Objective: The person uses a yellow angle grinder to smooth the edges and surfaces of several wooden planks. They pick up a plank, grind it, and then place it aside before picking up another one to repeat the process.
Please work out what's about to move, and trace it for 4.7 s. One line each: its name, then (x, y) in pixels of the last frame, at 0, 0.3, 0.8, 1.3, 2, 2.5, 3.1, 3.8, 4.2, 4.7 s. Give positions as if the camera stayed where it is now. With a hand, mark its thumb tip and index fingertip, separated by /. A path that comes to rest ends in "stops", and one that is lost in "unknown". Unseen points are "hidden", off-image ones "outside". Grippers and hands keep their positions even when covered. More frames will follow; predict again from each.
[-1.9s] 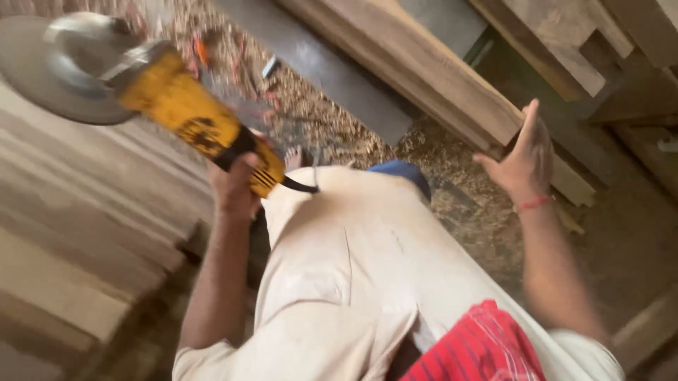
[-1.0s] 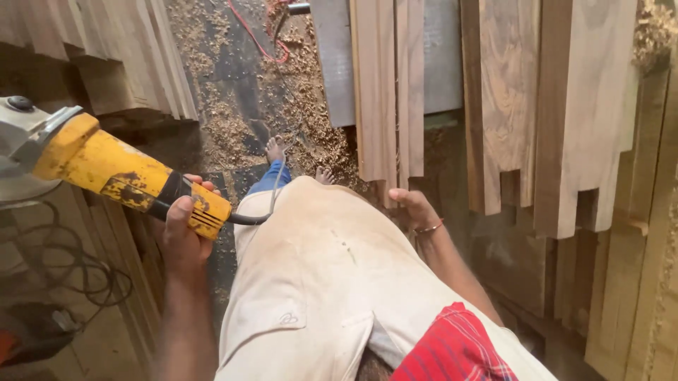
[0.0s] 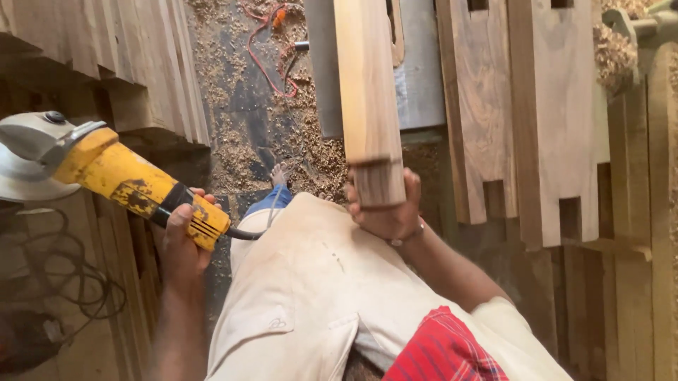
yellow angle grinder: (114, 171) (110, 184) (115, 174) (130, 156) (144, 150) (189, 151) (282, 129) (573, 249) (616, 327) (522, 278)
bundle of wooden planks: (367, 79) (408, 44) (429, 42) (441, 38) (442, 44) (474, 93) (451, 171) (532, 162) stops
left hand: (188, 211)/(196, 196) (184, 214)/(191, 196) (185, 204)/(193, 189) (198, 189)/(205, 174) (208, 183)/(214, 169) (240, 189)/(247, 175) (316, 186)/(322, 165) (508, 293)/(495, 238) (534, 322)/(502, 290) (533, 296)/(522, 275)
right hand: (410, 172)/(352, 174) (465, 82)/(384, 92) (483, 64)/(404, 74) (491, 70)/(413, 72) (494, 68)/(417, 72) (511, 145)/(440, 144) (464, 224)/(452, 219) (545, 260)/(548, 227) (587, 314)/(599, 312) (510, 300)/(543, 270)

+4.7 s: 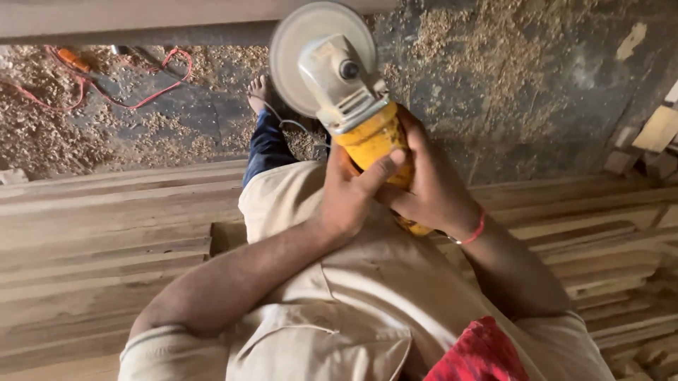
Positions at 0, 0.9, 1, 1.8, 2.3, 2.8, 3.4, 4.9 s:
yellow angle grinder: (371, 138) (411, 122) (394, 127) (379, 133) (450, 132) (287, 152) (255, 147) (300, 144)
left hand: (394, 155)/(381, 120) (436, 146)/(415, 104) (416, 145)/(397, 103) (401, 151)/(385, 113) (472, 156)/(446, 116) (311, 171)/(299, 134) (288, 164)/(283, 143) (326, 165)/(321, 138)
right hand: (372, 182)/(390, 102) (401, 163)/(424, 103) (385, 166)/(409, 101) (379, 170)/(395, 103) (433, 170)/(461, 117) (288, 196)/(288, 124) (267, 194)/(267, 112) (299, 197)/(324, 112)

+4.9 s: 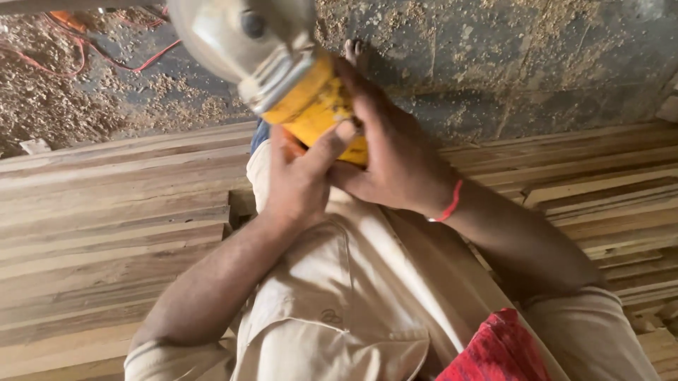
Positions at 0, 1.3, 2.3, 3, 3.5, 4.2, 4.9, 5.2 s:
yellow angle grinder: (312, 106) (284, 148) outside outside (94, 185) (391, 112) (596, 64) (489, 73)
left hand: (345, 131)/(338, 96) (310, 165)/(285, 118) outside outside (121, 197)/(102, 154) (427, 133)/(390, 84) (631, 94)/(586, 39) (523, 96)/(489, 41)
right hand: (315, 169)/(339, 62) (301, 188)/(282, 101) (72, 290)/outside (70, 226)/outside (179, 232)/(75, 161) (400, 185)/(425, 83) (534, 146)/(638, 41) (454, 156)/(521, 40)

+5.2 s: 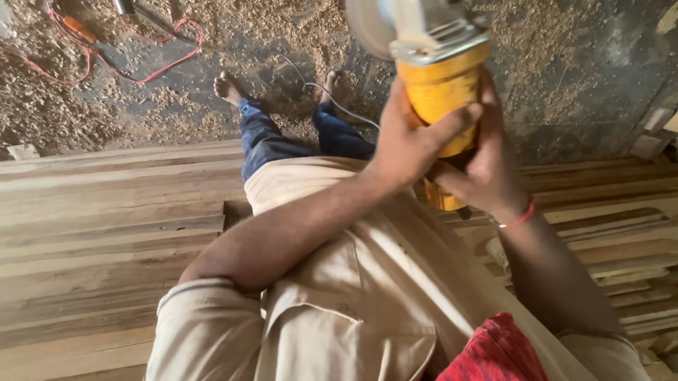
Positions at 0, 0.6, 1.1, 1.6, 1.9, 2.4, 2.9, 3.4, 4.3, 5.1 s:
yellow angle grinder: (443, 90) (313, 95) (566, 85) (465, 95) (290, 116) (176, 141) (567, 97) (464, 90) outside outside
bundle of wooden planks: (197, 44) (197, 44) (197, 44) (197, 44) (197, 44) (197, 44) (197, 44) (197, 44) (197, 44) outside
left hand: (470, 110)/(444, 65) (348, 118)/(337, 88) (590, 118)/(551, 75) (491, 121)/(463, 71) (323, 135)/(308, 96) (211, 162)/(202, 131) (594, 126)/(562, 82) (494, 134)/(500, 92) outside outside
right hand: (415, 160)/(465, 63) (320, 174)/(349, 68) (521, 149)/(583, 85) (435, 164)/(493, 76) (299, 192)/(313, 88) (236, 214)/(202, 118) (529, 169)/(596, 93) (474, 220)/(521, 120) (208, 20)/outside (114, 7)/outside

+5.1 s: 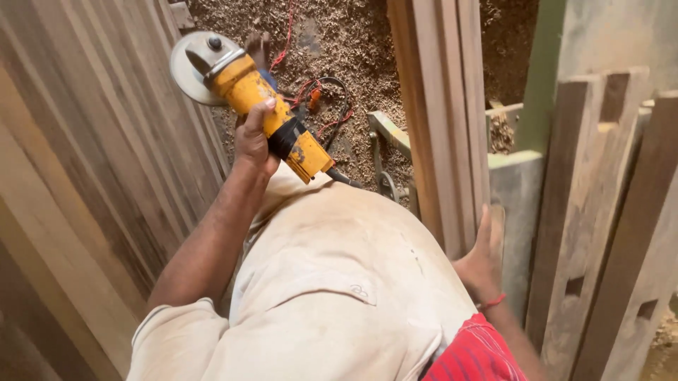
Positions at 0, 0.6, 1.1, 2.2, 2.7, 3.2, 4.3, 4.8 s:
yellow angle grinder: (249, 93) (215, 102) (225, 102) (432, 253) outside outside outside outside
bundle of wooden planks: (443, 116) (380, 95) outside (538, 231) stops
bundle of notched wooden planks: (577, 228) (577, 228) (577, 228) (577, 228) (577, 228) (587, 246) (491, 260) (502, 218)
left hand: (273, 104)/(274, 96) (237, 115)/(237, 99) (247, 111)/(249, 100) (433, 292)/(436, 252) (515, 319)/(530, 305) (574, 322)/(597, 311) (534, 293)/(519, 265) (537, 268)/(554, 245)
right hand: (433, 254)/(488, 206) (371, 85)/(394, 52) outside (396, 290)/(439, 260) outside outside outside outside

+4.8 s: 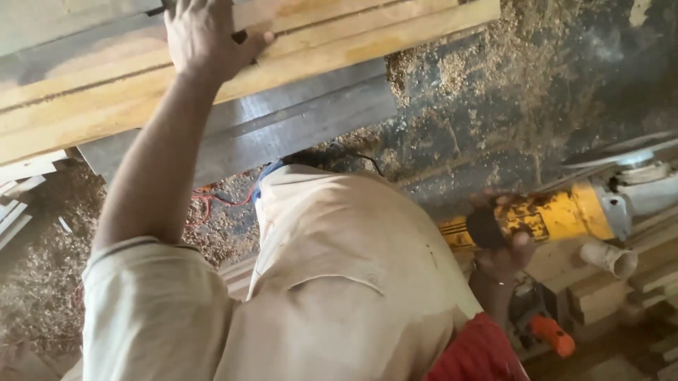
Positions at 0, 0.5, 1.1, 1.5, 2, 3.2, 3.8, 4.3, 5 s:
yellow angle grinder: (556, 215) (537, 160) (459, 82) (339, 115) (333, 117) (430, 106) (444, 86) (441, 84) (328, 109)
bundle of notched wooden planks: (212, 61) (222, 73) (232, 90) stops
left hand: (266, 31)/outside (313, 67)/(276, 35) (390, 169)/(370, 140) (358, 126)/(350, 106) (340, 115)/(343, 101) (442, 106)/(441, 99) (459, 86)/(458, 82) (460, 96)/(449, 83) (344, 112)/(337, 99)
right hand: (520, 230)/(516, 194) (502, 190)/(508, 149) (415, 114)/(440, 83) (336, 163)/(337, 101) (330, 154)/(332, 96) (435, 135)/(447, 81) (457, 128)/(476, 74) (449, 130)/(474, 80) (337, 150)/(347, 89)

